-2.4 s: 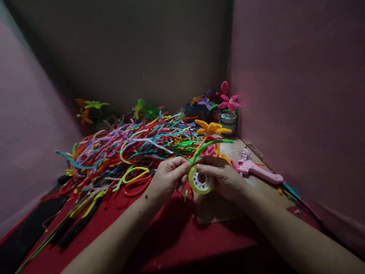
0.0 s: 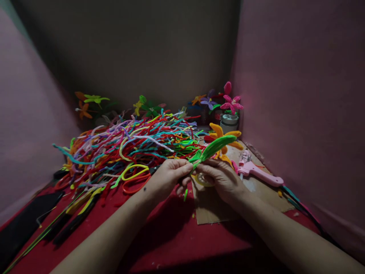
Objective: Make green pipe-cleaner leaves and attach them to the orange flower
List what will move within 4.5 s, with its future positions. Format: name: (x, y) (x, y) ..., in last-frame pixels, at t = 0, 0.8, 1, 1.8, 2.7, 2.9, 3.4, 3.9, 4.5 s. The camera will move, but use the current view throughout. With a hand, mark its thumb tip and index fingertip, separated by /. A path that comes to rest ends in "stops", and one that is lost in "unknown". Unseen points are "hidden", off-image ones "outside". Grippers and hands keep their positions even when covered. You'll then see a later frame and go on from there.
orange pipe-cleaner flower with green leaves: (212, 148) (211, 146) (210, 146) (206, 144) (205, 144) (206, 145) (211, 149) (211, 149) (208, 147)
right hand: (198, 166)/(194, 166) (197, 170)/(190, 168) (198, 164)/(192, 163) (199, 164)/(193, 161) (198, 164)/(198, 174) (197, 165)/(196, 173) (198, 172)/(190, 165) unknown

